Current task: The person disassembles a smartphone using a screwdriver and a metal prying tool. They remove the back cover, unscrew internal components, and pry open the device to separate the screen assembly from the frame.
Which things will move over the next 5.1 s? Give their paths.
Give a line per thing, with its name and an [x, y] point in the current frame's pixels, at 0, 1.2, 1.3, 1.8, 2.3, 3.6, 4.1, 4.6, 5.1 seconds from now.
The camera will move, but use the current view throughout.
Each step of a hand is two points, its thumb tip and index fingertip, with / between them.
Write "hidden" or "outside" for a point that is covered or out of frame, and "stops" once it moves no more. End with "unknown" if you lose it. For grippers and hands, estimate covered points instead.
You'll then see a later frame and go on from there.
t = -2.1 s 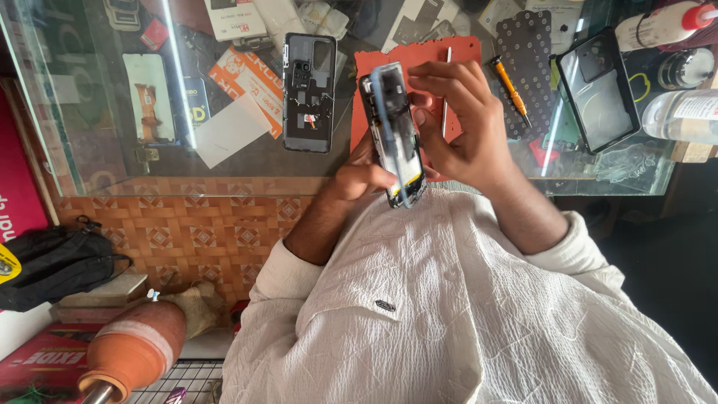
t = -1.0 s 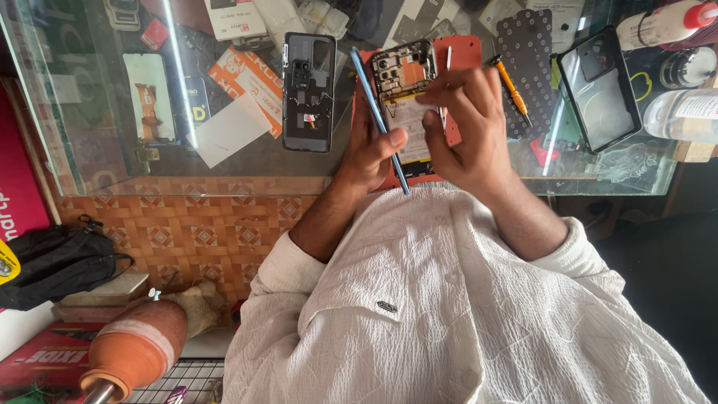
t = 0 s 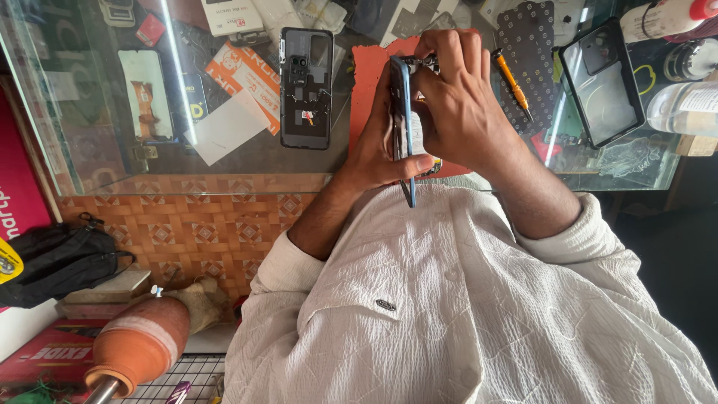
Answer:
smartphone chassis with circuit board: [416, 117] [432, 86] [424, 87] [413, 104] [420, 103] [382, 89] [402, 93] [396, 93] [414, 99]
blue-edged phone inner frame: [404, 130] [315, 79] stops
white phone battery with yellow edges: [417, 132] [430, 106] [424, 107] [412, 125] [418, 123] [389, 108] [407, 111] [404, 111] [420, 116]
orange screwdriver: [513, 84] [513, 84] [513, 84] hidden hidden [514, 60] [563, 69] stops
left hand: [426, 161]/[396, 61] [348, 81]/[287, 44] [369, 103]/[347, 58] [409, 128]/[405, 89] [417, 129]/[409, 85] [374, 105]/[373, 77] [396, 113]/[393, 86] [399, 114]/[383, 82] [402, 112]/[411, 100]
right hand: [418, 109]/[422, 91] [455, 83]/[445, 73] [449, 84]/[436, 74] [443, 86]/[448, 78] [445, 89]/[449, 79] [489, 91]/[498, 84] [432, 102]/[437, 96] [441, 92]/[447, 90] [436, 82]/[442, 86]

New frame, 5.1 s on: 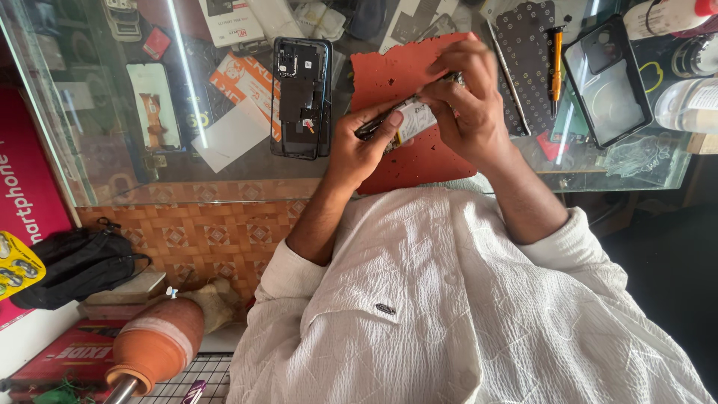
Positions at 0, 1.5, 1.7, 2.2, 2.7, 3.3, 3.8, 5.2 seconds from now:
smartphone chassis with circuit board: [408, 103] [404, 99] [405, 104] [347, 104] [343, 137] [406, 149] [406, 153] [375, 110]
white phone battery with yellow edges: [415, 120] [436, 113] [429, 117] [469, 95] [384, 99] [391, 88] stops
left hand: [398, 116]/[407, 103] [380, 104]/[389, 93] [383, 108]/[392, 97] [308, 107]/[311, 103] [314, 113]/[302, 89] [387, 91]/[410, 88] [394, 94]/[413, 96] [312, 86]/[348, 45]
right hand: [428, 87]/[434, 91] [442, 129]/[453, 135] [439, 132]/[455, 124] [465, 105]/[472, 80] [418, 110]/[413, 87] [406, 136]/[409, 117] [413, 132]/[410, 108] [403, 176]/[404, 146]

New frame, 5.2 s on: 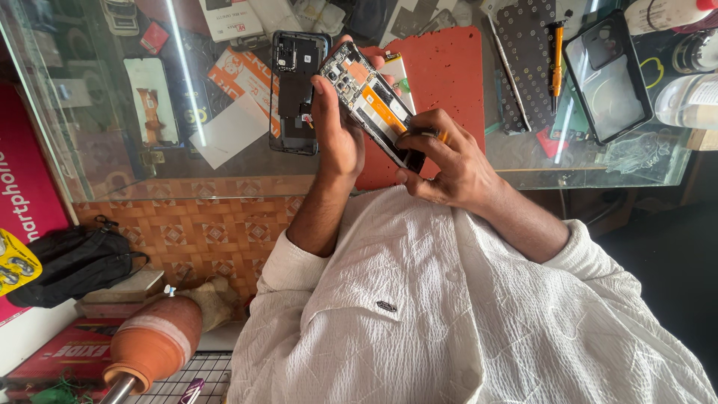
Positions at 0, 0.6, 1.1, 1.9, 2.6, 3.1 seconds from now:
smartphone chassis with circuit board: [374, 107] [375, 106] [395, 91] [414, 65] [429, 73] [439, 81]
phone screen panel with silver back: hidden hidden [391, 95] [368, 105] [368, 95] [381, 96]
left hand: [310, 82]/[347, 41] [318, 77]/[351, 38] [409, 132]/[364, 40] [365, 102]/[347, 62] [357, 85]/[356, 59] [370, 85]/[372, 62]
right hand: [402, 174]/[404, 143] [403, 170]/[403, 142] [432, 149]/[426, 127] [466, 104]/[465, 92] [467, 106]/[457, 99] [454, 108]/[438, 103]

